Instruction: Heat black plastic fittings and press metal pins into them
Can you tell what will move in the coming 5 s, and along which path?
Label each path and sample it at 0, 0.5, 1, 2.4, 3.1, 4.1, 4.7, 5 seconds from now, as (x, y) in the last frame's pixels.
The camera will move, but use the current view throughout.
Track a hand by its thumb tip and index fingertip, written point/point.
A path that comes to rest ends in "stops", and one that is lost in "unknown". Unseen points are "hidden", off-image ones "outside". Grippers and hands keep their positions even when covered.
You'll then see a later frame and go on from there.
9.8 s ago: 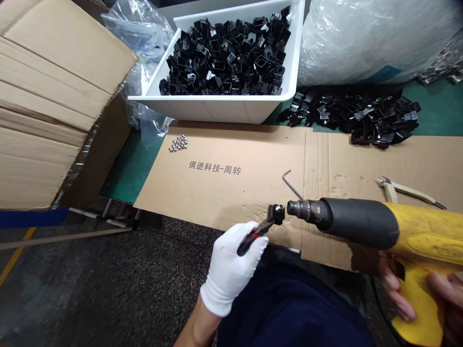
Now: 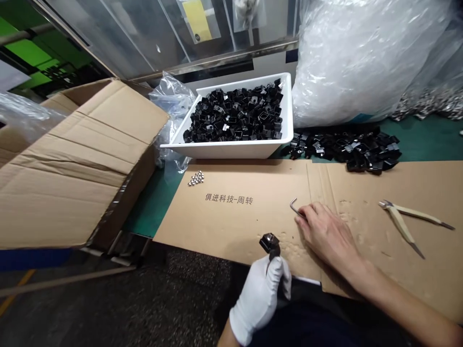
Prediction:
red and black pliers: (275, 256) (274, 272) (274, 273) (274, 271) (275, 270) hidden (278, 270) (277, 271)
metal hex key: (297, 211) (304, 217) (273, 239) (277, 245) (276, 246) (277, 250) (279, 254) (278, 255)
black plastic fitting: (269, 242) (270, 257) (272, 260) (271, 257) (270, 256) hidden (272, 257) (271, 258)
small metal pin: (270, 237) (269, 251) (268, 252) (268, 250) (268, 250) hidden (269, 251) (269, 252)
left hand: (278, 256)/(288, 283) (274, 269)/(291, 299) (274, 271)/(288, 305) (274, 269)/(285, 302) (274, 270)/(289, 303) unknown
right hand: (301, 218)/(301, 215) (308, 221)/(303, 212) (286, 250)/(274, 236) (283, 251)/(273, 241) (282, 255)/(274, 242) (282, 260)/(278, 246) (284, 267)/(280, 251) (284, 269)/(278, 254)

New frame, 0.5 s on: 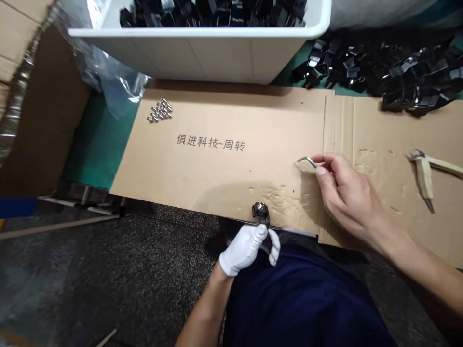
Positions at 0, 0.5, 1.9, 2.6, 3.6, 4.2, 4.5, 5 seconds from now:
metal hex key: (315, 166) (272, 194) (275, 200) (274, 202) (274, 206) (275, 210) (274, 211) (273, 206)
right hand: (316, 172)/(310, 162) (285, 206)/(270, 190) (280, 207)/(267, 195) (279, 210)/(269, 196) (277, 216)/(272, 201) (277, 223)/(274, 206) (278, 225)/(272, 209) (279, 217)/(271, 200)

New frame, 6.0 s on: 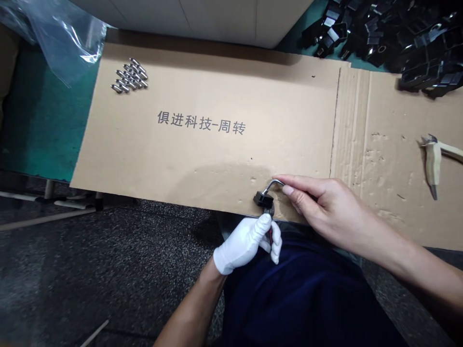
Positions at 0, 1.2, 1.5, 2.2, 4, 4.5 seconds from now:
red and black pliers: (268, 214) (271, 215) (271, 216) (267, 223) hidden (274, 189)
metal hex key: (281, 183) (285, 197) (286, 194) (298, 172) (369, 183) (350, 206)
black plastic fitting: (263, 200) (266, 205) (267, 205) (267, 211) hidden hidden
small metal pin: (264, 193) (267, 198) (268, 198) (297, 198) stops
left hand: (270, 214)/(279, 246) (279, 215)/(279, 245) (274, 211)/(277, 245) (272, 218)/(271, 249) unknown
right hand: (286, 191)/(271, 180) (295, 204)/(275, 187) (294, 201)/(275, 186) (307, 175)/(285, 170) (369, 195)/(356, 181) (362, 215)/(337, 199)

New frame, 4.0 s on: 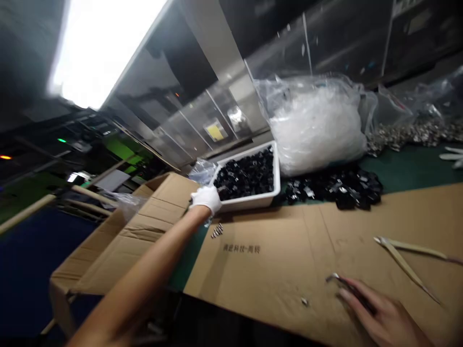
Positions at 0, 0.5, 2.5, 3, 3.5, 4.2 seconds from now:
red and black pliers: (221, 191) (280, 291) (210, 244) (212, 238) (272, 251) (323, 202)
metal hex key: (345, 284) (336, 309) hidden (325, 291) (319, 282) (361, 290)
small metal pin: (305, 302) (305, 302) (215, 240) hidden hidden hidden
left hand: (221, 203)/(215, 196) (270, 296)/(271, 294) (206, 247)/(202, 252) (203, 241)/(202, 244) (264, 258)/(263, 261) (327, 210)/(315, 204)
right hand: (347, 297)/(336, 283) (341, 316)/(329, 303) unknown

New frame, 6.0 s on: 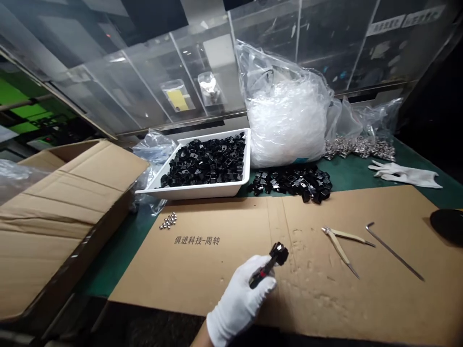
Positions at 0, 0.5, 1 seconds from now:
red and black pliers: (264, 271) (240, 261) (237, 250)
black plastic fitting: (279, 254) (245, 239) (242, 233)
left hand: (277, 278)/(270, 284) (242, 260)/(243, 266) (236, 249)/(234, 250)

